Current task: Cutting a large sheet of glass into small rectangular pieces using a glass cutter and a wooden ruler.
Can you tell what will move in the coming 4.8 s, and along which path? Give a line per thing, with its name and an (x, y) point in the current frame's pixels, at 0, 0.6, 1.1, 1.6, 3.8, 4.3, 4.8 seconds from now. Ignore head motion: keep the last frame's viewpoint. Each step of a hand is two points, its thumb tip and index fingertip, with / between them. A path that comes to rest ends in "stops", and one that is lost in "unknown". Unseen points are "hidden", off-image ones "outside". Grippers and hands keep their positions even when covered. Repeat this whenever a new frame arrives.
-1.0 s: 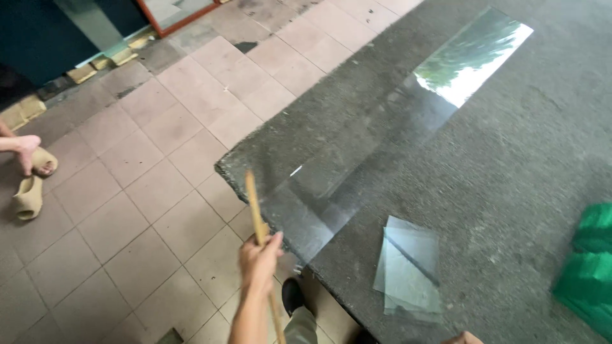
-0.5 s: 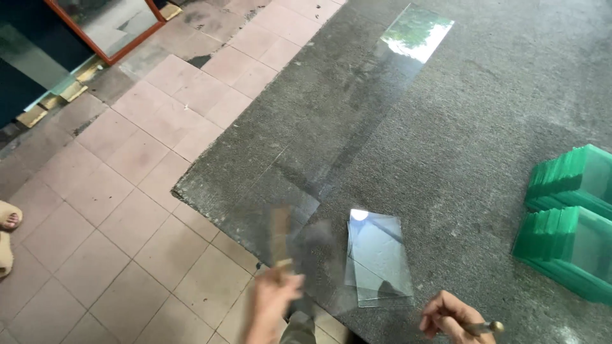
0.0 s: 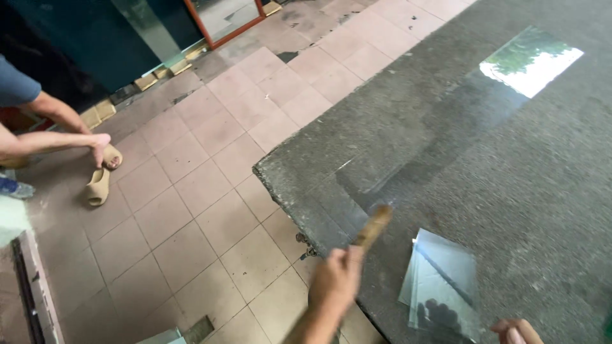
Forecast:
wooden ruler: (342, 268) (262, 239) (263, 236) (268, 241) hidden hidden (431, 273)
metal glass cutter: (457, 307) (372, 203) (346, 184) (350, 190) hidden hidden (497, 298)
left hand: (361, 255)/(349, 262) (289, 213)/(281, 226) (289, 210)/(282, 224) (294, 215)/(287, 229) unknown
right hand: (507, 317)/(499, 325) (351, 201)/(355, 204) (329, 182)/(338, 188) (338, 189)/(346, 191) unknown

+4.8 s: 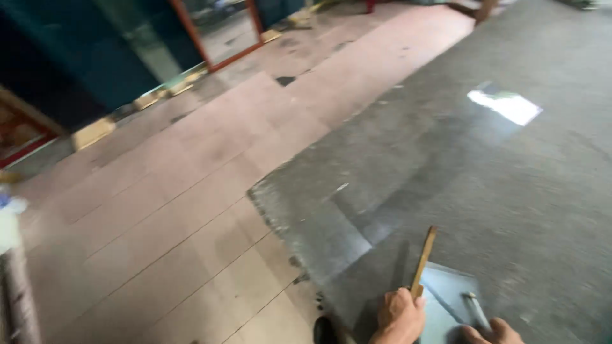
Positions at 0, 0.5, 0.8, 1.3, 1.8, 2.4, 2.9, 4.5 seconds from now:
wooden ruler: (413, 294) (241, 275) (249, 259) (250, 258) (250, 257) (264, 277) (294, 297) (258, 292)
metal glass cutter: (481, 320) (484, 283) (393, 236) (331, 205) (329, 207) (351, 229) (393, 289) hidden
left hand: (416, 300)/(402, 297) (264, 243)/(261, 260) (275, 232)/(266, 246) (277, 232)/(267, 245) (277, 231)/(268, 246) (292, 251)/(283, 264) (314, 280)/(297, 286) (285, 257)/(282, 275)
right hand: (465, 322)/(483, 324) (463, 268)/(460, 272) (378, 228)/(375, 232) (316, 204)/(322, 207) (315, 205)/(322, 209) (334, 227)/(341, 229) (378, 281)/(386, 283) unknown

